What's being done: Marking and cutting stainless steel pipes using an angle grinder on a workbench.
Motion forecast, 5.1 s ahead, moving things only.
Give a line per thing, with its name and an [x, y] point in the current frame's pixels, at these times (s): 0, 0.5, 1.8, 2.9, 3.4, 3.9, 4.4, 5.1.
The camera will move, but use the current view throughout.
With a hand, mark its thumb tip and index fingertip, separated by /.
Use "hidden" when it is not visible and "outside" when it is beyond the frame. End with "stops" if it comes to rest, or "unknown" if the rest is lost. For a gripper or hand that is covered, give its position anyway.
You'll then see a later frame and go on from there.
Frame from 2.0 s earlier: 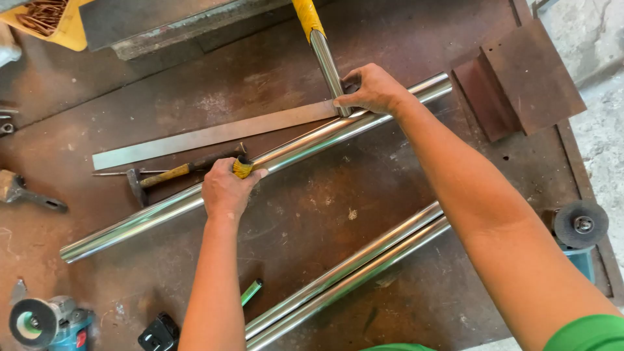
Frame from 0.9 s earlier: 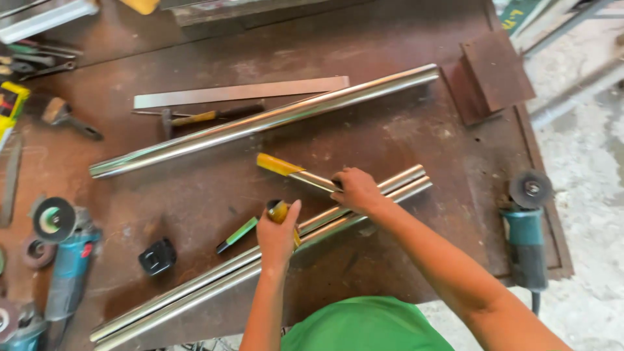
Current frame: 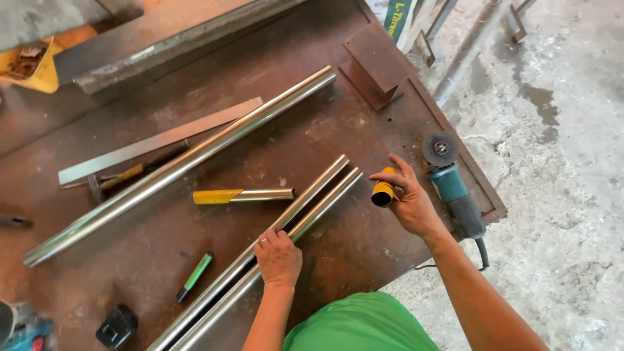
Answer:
yellow tube template sleeve: [385, 187] [426, 162] [381, 152] [331, 131] [329, 151] [332, 163] [328, 179] [325, 181]
short steel pipe with yellow sleeve: [244, 196] [244, 196] [244, 196] [260, 136] [274, 161] [275, 173] [280, 175] [280, 178]
long stainless steel pipe: [253, 274] [298, 244] [298, 241] [225, 298] stops
left hand: [288, 245]/[283, 240] [289, 262]/[278, 255] [298, 237]/[282, 235] [264, 158]/[254, 144] [291, 185]/[270, 157] [286, 195]/[266, 168] [294, 196]/[275, 168] [293, 202]/[275, 175]
right hand: [377, 196]/[371, 175] [415, 177]/[420, 145] [387, 156]/[380, 149] [331, 142]/[337, 120] [322, 169]/[333, 138] [329, 192]/[327, 158] [331, 193]/[321, 178] [322, 190]/[314, 178]

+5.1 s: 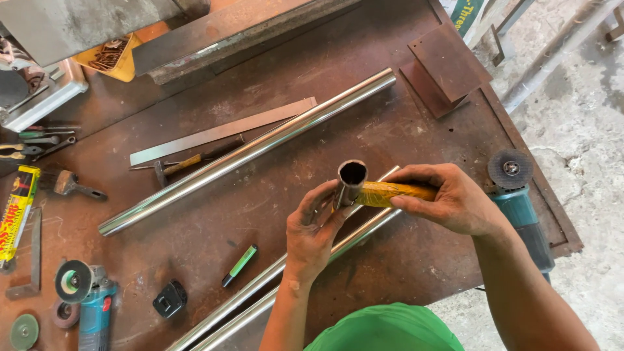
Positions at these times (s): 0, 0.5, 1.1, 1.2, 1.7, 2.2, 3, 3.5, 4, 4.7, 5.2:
yellow tube template sleeve: [394, 194] [346, 104] [333, 88] [334, 87] [331, 59] [338, 74] [356, 84] [439, 149] [440, 159] [449, 162] [455, 168]
short steel pipe with yellow sleeve: [348, 187] [306, 219] [277, 202] [277, 196] [278, 192] [277, 202] stops
long stainless steel pipe: [274, 270] [274, 270] [274, 270] [274, 270] [274, 270] [274, 270] [274, 270] [274, 270] [304, 254] [299, 262] [295, 266]
left hand: [357, 212]/[341, 182] [312, 223]/[298, 207] [282, 213]/[274, 207] [283, 208]/[275, 201] [288, 194]/[275, 183] [261, 166]/[246, 151] [358, 200]/[347, 196] [349, 221]/[340, 204] [344, 235]/[338, 215] [343, 239]/[336, 218] [347, 244]/[342, 223]
right hand: [391, 204]/[382, 189] [351, 107]/[357, 93] [334, 99]/[337, 80] [336, 98]/[338, 80] [325, 61]/[335, 53] [337, 86]/[337, 64] [345, 98]/[361, 78] [429, 151]/[442, 148] [444, 160]/[434, 157] [448, 169]/[444, 156] [448, 180]/[448, 159]

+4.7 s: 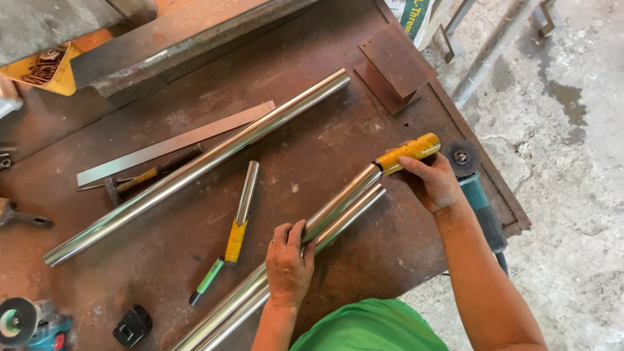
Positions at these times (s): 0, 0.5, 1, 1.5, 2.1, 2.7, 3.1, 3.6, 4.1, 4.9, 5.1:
yellow tube template sleeve: [408, 154] [412, 159] [408, 155] [405, 151] [398, 144] [405, 138] [406, 136] [406, 139] [396, 126] [389, 127] [382, 126]
long stainless steel pipe: [267, 271] [263, 276] [266, 274] [264, 275] [261, 273] [296, 230] [300, 227] [294, 234] [297, 218] [288, 220] [286, 217]
left hand: [312, 242]/[303, 221] [316, 246]/[310, 226] [316, 244]/[307, 224] [315, 241]/[304, 222] [309, 239]/[296, 220] [316, 247]/[299, 235] [310, 233]/[292, 233] [311, 247]/[306, 241] [304, 226]/[284, 227] [293, 234]/[282, 228] [280, 233]/[278, 227]
right hand: [406, 161]/[403, 148] [407, 172]/[404, 151] [393, 144]/[398, 145] [385, 141]/[387, 145] [374, 137]/[380, 144] [381, 143]/[388, 151] [374, 140]/[380, 146] [381, 142]/[389, 153] [363, 125]/[375, 139] [348, 135]/[358, 145] [340, 146]/[343, 150]

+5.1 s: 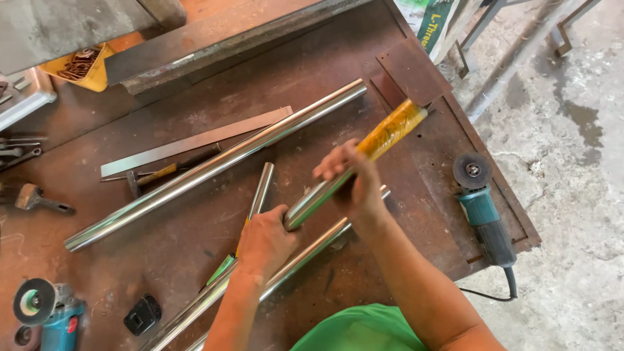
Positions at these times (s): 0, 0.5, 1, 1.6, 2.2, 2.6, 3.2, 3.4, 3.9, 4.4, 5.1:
yellow tube template sleeve: [392, 130] [392, 39] [137, 184] outside outside outside outside outside outside outside [93, 338]
long stainless steel pipe: [294, 216] [268, 251] outside outside outside outside outside outside outside outside outside
left hand: [288, 232]/[286, 227] [286, 265]/[272, 264] [258, 348]/[242, 336] outside outside outside outside outside outside outside outside
right hand: [350, 147]/[353, 151] [298, 179]/[304, 191] outside outside [417, 345]/[416, 337] [431, 331]/[425, 311] [417, 321]/[418, 314] [435, 345]/[433, 341] [377, 336]/[388, 336] [350, 345]/[358, 344] [231, 276]/[217, 263]

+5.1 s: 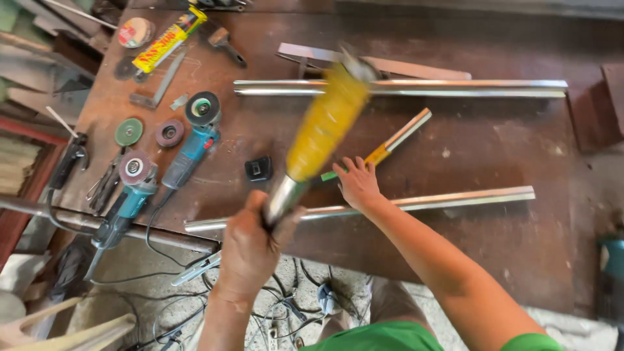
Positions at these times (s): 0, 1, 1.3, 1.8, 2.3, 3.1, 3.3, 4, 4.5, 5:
yellow tube template sleeve: [329, 119] [505, 247] [504, 252] [517, 245] [517, 245] [513, 250] [526, 255] [578, 253] [572, 253] [571, 249]
long stainless steel pipe: [280, 203] [324, 240] [375, 241] [393, 244] [393, 244] [379, 245] [401, 247] [438, 242] [428, 239] [430, 228]
green marker pen: [330, 175] [592, 291] outside outside outside outside outside outside outside outside
black marker cap: hidden [605, 267] outside [599, 306] outside [483, 188] stops
left hand: [313, 217]/[276, 217] [446, 260]/[427, 247] [439, 262]/[433, 242] [519, 291]/[515, 286] [567, 344]/[541, 338] [472, 269]/[469, 242] [480, 266]/[472, 245] [505, 267]/[491, 242] [506, 271]/[490, 240] [514, 268]/[493, 246]
right hand: [341, 185]/[336, 167] [570, 303]/[588, 308] outside [581, 318]/[568, 317] [572, 295]/[584, 313] [623, 285]/outside [617, 294]/[618, 282] [571, 265]/[569, 248] [554, 276]/[563, 257] [552, 268]/[561, 251]

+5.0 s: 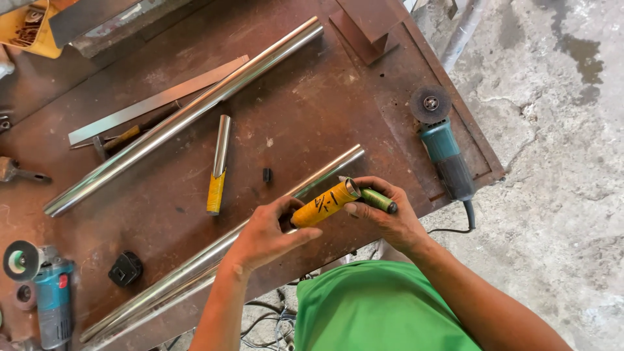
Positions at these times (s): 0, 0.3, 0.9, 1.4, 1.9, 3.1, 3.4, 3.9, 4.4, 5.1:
yellow tube template sleeve: [325, 205] [322, 197] [344, 203] [345, 208] [346, 208] [342, 200] [343, 199] [343, 199] [340, 200] [339, 203]
long stainless steel pipe: [207, 278] [206, 276] [237, 270] [240, 273] [239, 272] [236, 268] stops
green marker pen: [373, 198] [395, 190] [421, 188] [417, 182] [418, 183] [418, 225] [417, 224] [414, 227] [429, 229] [417, 220]
left hand: [319, 232]/[307, 216] [313, 225]/[300, 209] [324, 228]/[313, 205] [322, 233]/[316, 210] [324, 235]/[320, 210] [323, 221]/[311, 201] [324, 223]/[314, 201] [325, 225]/[314, 200] [327, 231]/[311, 194] [328, 229]/[316, 211]
right hand: [347, 208]/[351, 185] [378, 192]/[377, 170] [396, 194]/[404, 166] [391, 195]/[395, 165] [392, 196]/[395, 166] [395, 221]/[401, 197] [393, 220]/[399, 196] [389, 223]/[396, 200] [404, 228]/[407, 204] [394, 219]/[396, 195]

